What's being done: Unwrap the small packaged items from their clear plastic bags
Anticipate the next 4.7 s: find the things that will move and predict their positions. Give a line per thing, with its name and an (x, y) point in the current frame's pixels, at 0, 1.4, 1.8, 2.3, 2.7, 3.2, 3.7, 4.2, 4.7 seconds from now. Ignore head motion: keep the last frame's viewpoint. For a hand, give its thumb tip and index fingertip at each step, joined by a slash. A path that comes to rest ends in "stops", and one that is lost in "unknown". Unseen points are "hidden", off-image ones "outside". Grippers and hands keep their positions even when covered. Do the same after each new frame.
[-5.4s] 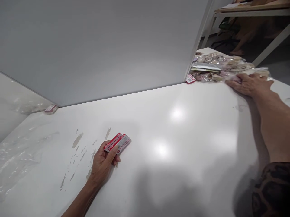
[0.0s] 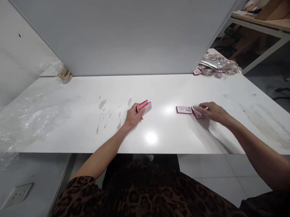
stack of red and white cards: (144, 107) (145, 106) (144, 106) (144, 108) (143, 108) (148, 109) (156, 113) (192, 96) hidden
red and white card pack: (184, 110) (180, 119) (189, 119) (216, 88) hidden hidden hidden hidden hidden
red and white card pack: hidden (182, 117) (191, 117) (218, 86) hidden hidden hidden hidden hidden
left hand: (147, 108)/(143, 108) (146, 107)/(143, 108) (146, 107)/(143, 107) (146, 108)/(143, 108) (145, 108)/(143, 109) (149, 109)/(144, 108) (150, 112)/(149, 111) (150, 112)/(147, 113) (147, 111)/(146, 114)

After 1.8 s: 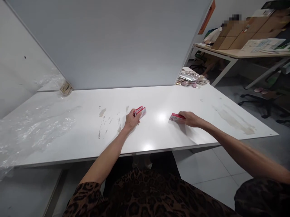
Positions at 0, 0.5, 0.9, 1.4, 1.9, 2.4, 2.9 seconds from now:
stack of red and white cards: (140, 112) (141, 113) (140, 113) (144, 113) (151, 116) (177, 102) hidden
red and white card pack: (177, 119) (194, 95) hidden hidden hidden hidden hidden
red and white card pack: (179, 117) (195, 94) hidden hidden hidden hidden hidden
left hand: (143, 112)/(140, 113) (143, 113)/(140, 114) (142, 113)/(139, 114) (145, 113)/(140, 113) (146, 115)/(145, 115) (146, 116)/(144, 118) (143, 115)/(142, 118)
right hand: (177, 119)/(182, 119) (190, 97)/(194, 97) unknown

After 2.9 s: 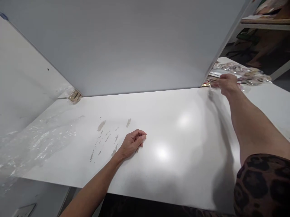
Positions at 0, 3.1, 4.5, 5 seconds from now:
bundle of gold foil packets: (75, 96) (113, 119) (143, 131) (140, 133)
clear plastic bag for gold packets: hidden (114, 116) (143, 122) (140, 125)
left hand: (145, 136)/(145, 138) (108, 127)/(107, 122) (131, 125)/(130, 116) (131, 146)/(129, 143)

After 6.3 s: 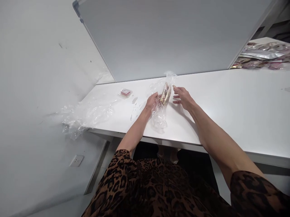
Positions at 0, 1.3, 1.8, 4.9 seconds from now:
bundle of gold foil packets: (165, 95) (166, 99) (162, 104) (162, 104)
clear plastic bag for gold packets: (162, 105) (160, 102) (165, 109) (90, 108)
left hand: (159, 91)/(159, 95) (156, 89)/(156, 91) (148, 88)/(154, 87) (101, 109)/(97, 109)
right hand: (172, 85)/(174, 89) (167, 98)/(172, 91) (165, 99)/(172, 86) unknown

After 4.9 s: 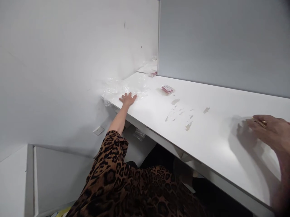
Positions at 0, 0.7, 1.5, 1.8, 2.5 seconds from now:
pair of red and white card packs: (168, 89) (168, 89) (172, 91) (180, 94) (224, 108)
clear plastic bag for cards: (168, 90) (168, 90) (172, 91) (181, 96) (239, 112)
left hand: (136, 95)/(131, 94) (163, 96)/(170, 86) (173, 95)/(167, 87) (179, 96)/(175, 92) (227, 100)/(225, 105)

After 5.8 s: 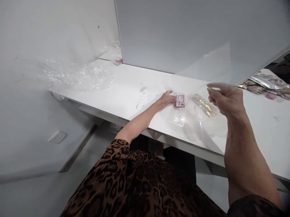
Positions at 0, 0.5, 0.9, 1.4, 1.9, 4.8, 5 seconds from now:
bundle of gold foil packets: (204, 105) (204, 105) (204, 105) (204, 105) (204, 105) hidden (254, 72)
clear plastic bag for cards: (202, 96) (238, 84) (201, 89) (112, 50) (93, 78) hidden hidden
left hand: (177, 99)/(174, 90) (181, 92)/(179, 89) (174, 85)/(177, 88) (93, 68)/(93, 63) (83, 82)/(80, 82) (175, 97)/(177, 91) (175, 97)/(176, 92)
right hand: (207, 91)/(206, 87) (253, 70)/(258, 66) (207, 92)/(210, 88) unknown

